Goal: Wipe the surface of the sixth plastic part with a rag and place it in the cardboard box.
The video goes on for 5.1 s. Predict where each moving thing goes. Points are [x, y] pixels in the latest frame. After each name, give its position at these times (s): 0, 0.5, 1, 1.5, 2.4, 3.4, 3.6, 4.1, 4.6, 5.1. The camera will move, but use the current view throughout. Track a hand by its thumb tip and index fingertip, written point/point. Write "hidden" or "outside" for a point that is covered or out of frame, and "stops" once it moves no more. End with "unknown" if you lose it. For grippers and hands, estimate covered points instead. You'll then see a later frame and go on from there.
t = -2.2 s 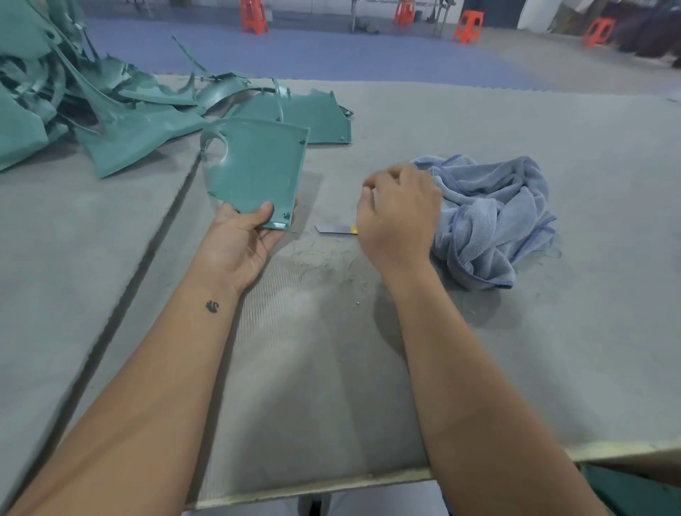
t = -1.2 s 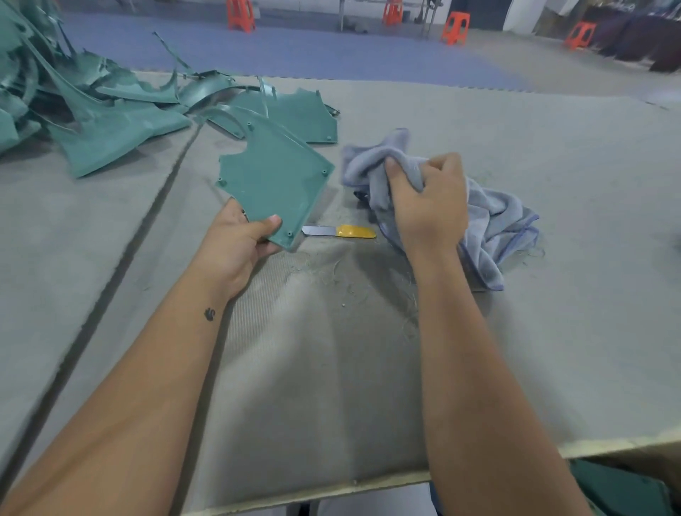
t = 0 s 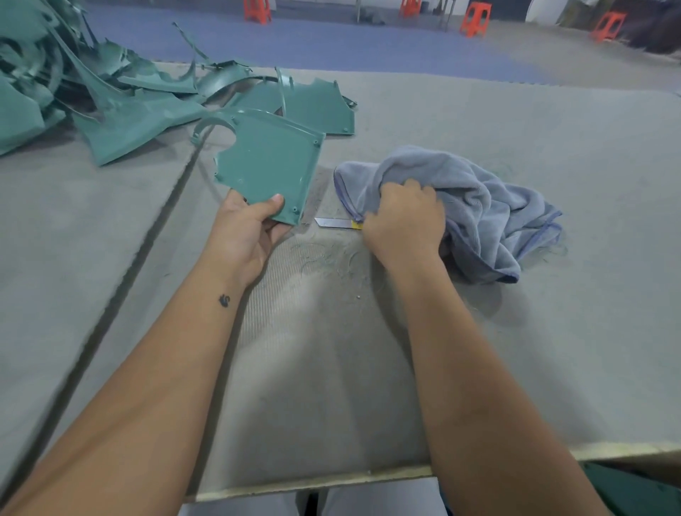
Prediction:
green plastic part with a long curved arm: [270, 163] [265, 145] [278, 148] [315, 181] [323, 183] [322, 240] [328, 231] [290, 260] [308, 219] [282, 200]
blue-gray rag: [463, 207] [442, 204] [442, 212] [465, 212] [468, 213] [461, 215] [468, 216] [433, 213] [457, 216] [439, 215]
left hand: [282, 200]/[275, 172] [305, 205]/[294, 173] [295, 186]/[305, 179] [319, 217]/[323, 193] [326, 220]/[330, 193] [324, 226]/[327, 214] [327, 220]/[330, 209] [270, 180]/[298, 193] [281, 186]/[298, 187] [273, 181]/[289, 179]
right hand: [372, 202]/[386, 198] [327, 172]/[314, 178] [328, 196]/[337, 207] [383, 165]/[362, 168] [403, 169]/[367, 180] [365, 181]/[352, 200] [391, 182]/[376, 189] [295, 219]/[308, 226] [358, 190]/[365, 207] [339, 187]/[329, 203]

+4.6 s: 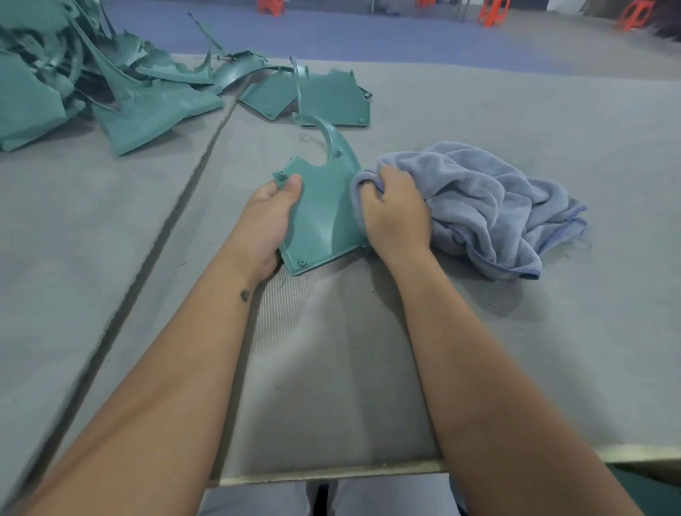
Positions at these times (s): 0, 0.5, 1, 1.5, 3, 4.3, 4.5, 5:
green plastic part with a long curved arm: [323, 210] [298, 190] [329, 207] [331, 194] [276, 154] [261, 175] [269, 157] [296, 135]
blue-gray rag: [479, 207] [461, 206] [481, 205] [487, 206] [443, 205] [465, 206] [457, 202] [454, 206]
left hand: [297, 175]/[314, 177] [289, 170]/[305, 168] [307, 173]/[326, 180] [305, 170]/[289, 160] [274, 160]/[323, 147] [220, 157]/[253, 153] [262, 169]/[254, 151] [299, 173]/[304, 152]
right hand: [375, 180]/[382, 197] [356, 177]/[345, 193] [371, 154]/[375, 190] [410, 149]/[369, 173] [299, 185]/[303, 145] [405, 139]/[400, 138] [384, 136]/[362, 136] [313, 165]/[352, 150]

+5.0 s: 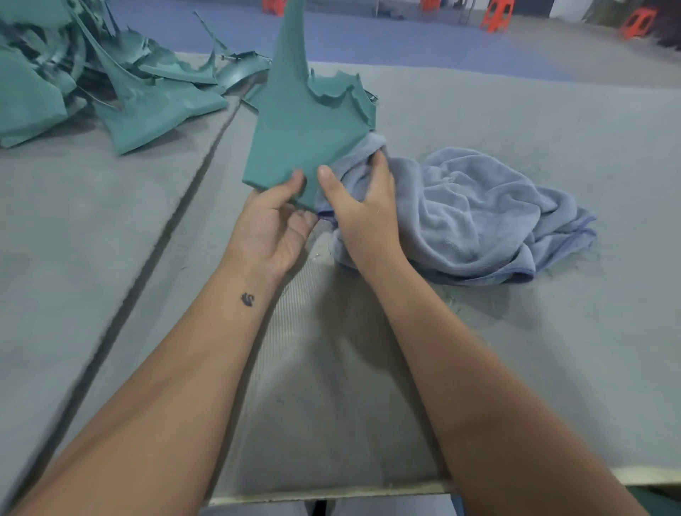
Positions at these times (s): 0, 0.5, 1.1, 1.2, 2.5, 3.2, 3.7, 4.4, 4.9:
green plastic part with a long curved arm: [302, 138] [324, 163] [317, 182] [320, 190] [294, 154] [304, 126] [335, 177] [299, 166] [292, 181]
blue-gray rag: [463, 215] [479, 214] [474, 214] [475, 215] [477, 215] [475, 211] [483, 214] [482, 215] [490, 212]
left hand: [304, 178]/[310, 156] [300, 170]/[312, 161] [311, 187]/[319, 170] [313, 189]/[320, 173] [274, 163]/[285, 151] [271, 177]/[274, 132] [322, 218]/[349, 173] [280, 160]/[286, 141] [263, 173]/[285, 153]
right hand: [319, 169]/[358, 154] [415, 143]/[381, 173] [346, 175]/[372, 167] [359, 169]/[367, 177] [314, 196]/[330, 187] [402, 137]/[373, 152] [374, 162]/[360, 185] [370, 155]/[395, 196] [444, 140]/[417, 171]

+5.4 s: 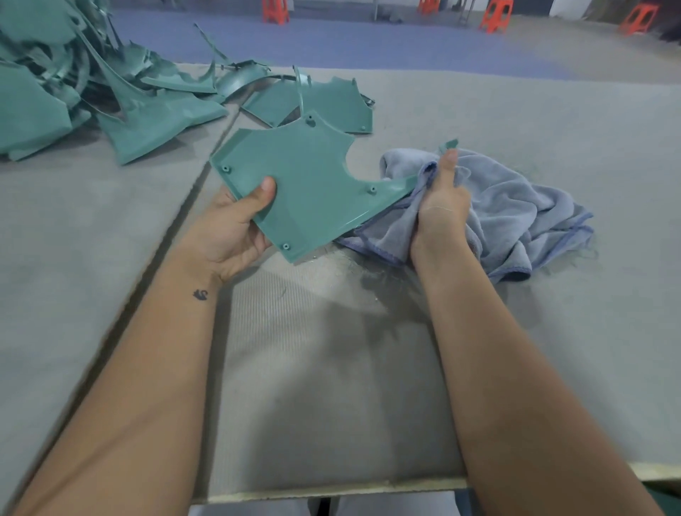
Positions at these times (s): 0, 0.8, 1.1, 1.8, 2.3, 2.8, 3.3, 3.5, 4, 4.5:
green plastic part with a long curved arm: [298, 183] [293, 172] [288, 170] [288, 167] [285, 158] [302, 158] [294, 175] [315, 169] [315, 188] [305, 167]
blue-gray rag: [484, 215] [465, 215] [462, 216] [456, 215] [448, 217] [471, 211] [461, 217] [468, 217] stops
left hand: [274, 180]/[291, 160] [324, 227]/[333, 190] [322, 228]/[331, 196] [323, 224]/[327, 197] [316, 217]/[316, 210] [308, 202]/[310, 167] [294, 195]/[307, 154] [310, 230]/[320, 153] [285, 187]/[285, 177] [284, 188]/[280, 169]
right hand: [450, 153]/[419, 172] [319, 185]/[315, 164] [304, 193]/[296, 192] [304, 193]/[284, 189] [285, 191]/[267, 187] [368, 165]/[365, 159] [324, 193]/[336, 160] [343, 188]/[349, 181] [400, 163]/[395, 176] [369, 167]/[353, 170]

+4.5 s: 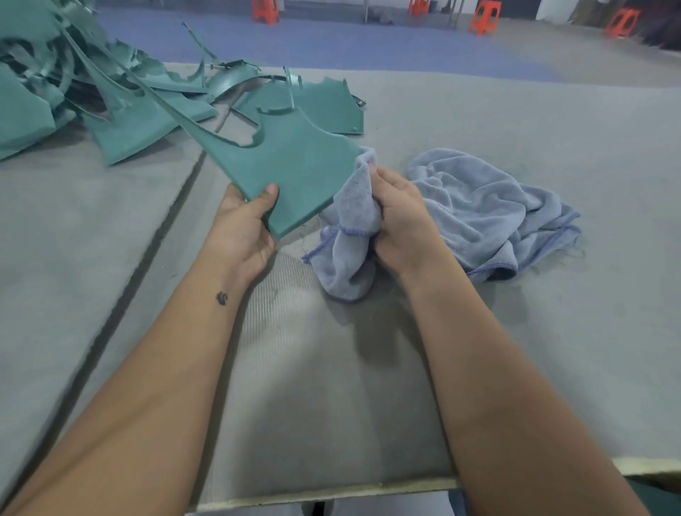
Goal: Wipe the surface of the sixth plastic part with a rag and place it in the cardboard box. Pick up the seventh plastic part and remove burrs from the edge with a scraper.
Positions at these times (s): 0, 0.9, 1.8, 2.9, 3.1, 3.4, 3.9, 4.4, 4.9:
green plastic part with a long curved arm: [296, 168] [327, 146] outside outside hidden hidden hidden hidden hidden
blue-gray rag: [463, 215] [469, 221] [469, 221] [469, 221] [469, 221] [469, 221] [469, 221] [458, 208] [488, 166]
left hand: [275, 190]/[271, 170] [276, 171]/[272, 164] outside outside outside [473, 241]/[501, 250] [310, 216]/[309, 222] [323, 192]/[327, 168] [320, 203]/[319, 187]
right hand: [360, 169]/[344, 171] [347, 173]/[337, 172] outside outside outside [489, 219]/[471, 207] [310, 204]/[309, 211] [333, 213]/[355, 180] [446, 156]/[451, 105]

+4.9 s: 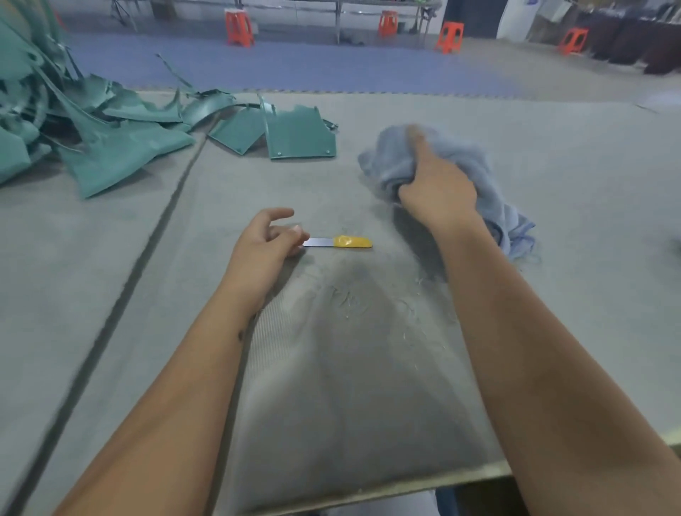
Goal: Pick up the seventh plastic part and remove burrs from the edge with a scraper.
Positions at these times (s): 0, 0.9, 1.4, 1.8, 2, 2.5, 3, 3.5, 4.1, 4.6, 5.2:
blue-gray rag: [452, 183] [455, 199] stops
yellow-handled scraper: [338, 243] [213, 231] [232, 212] [263, 194] [322, 188] [354, 191] [387, 181] [404, 171] [276, 192] [308, 200] [276, 233]
green plastic part with a long curved arm: [117, 153] [117, 153] [121, 153] [136, 119] [261, 202] [283, 215] [317, 207] [330, 203] [268, 193] [264, 202] [262, 184]
left hand: [296, 226]/[295, 212] [120, 219]/[138, 193] [156, 189]/[143, 175] [161, 175]/[140, 132] [261, 230]/[266, 218] [254, 221]/[221, 201] [312, 241]/[307, 215] [236, 232]/[256, 199] [194, 171]/[238, 168] [232, 207]/[240, 204] [244, 212]/[246, 196]
right hand: [410, 179]/[412, 132] [227, 231]/[231, 237] [241, 220]/[245, 230] [266, 207]/[256, 216] [316, 186]/[309, 193] [337, 222]/[341, 213] [348, 193]/[373, 199] [360, 192]/[383, 195] [287, 191]/[266, 202] [309, 202]/[305, 209] [283, 228]/[287, 245]

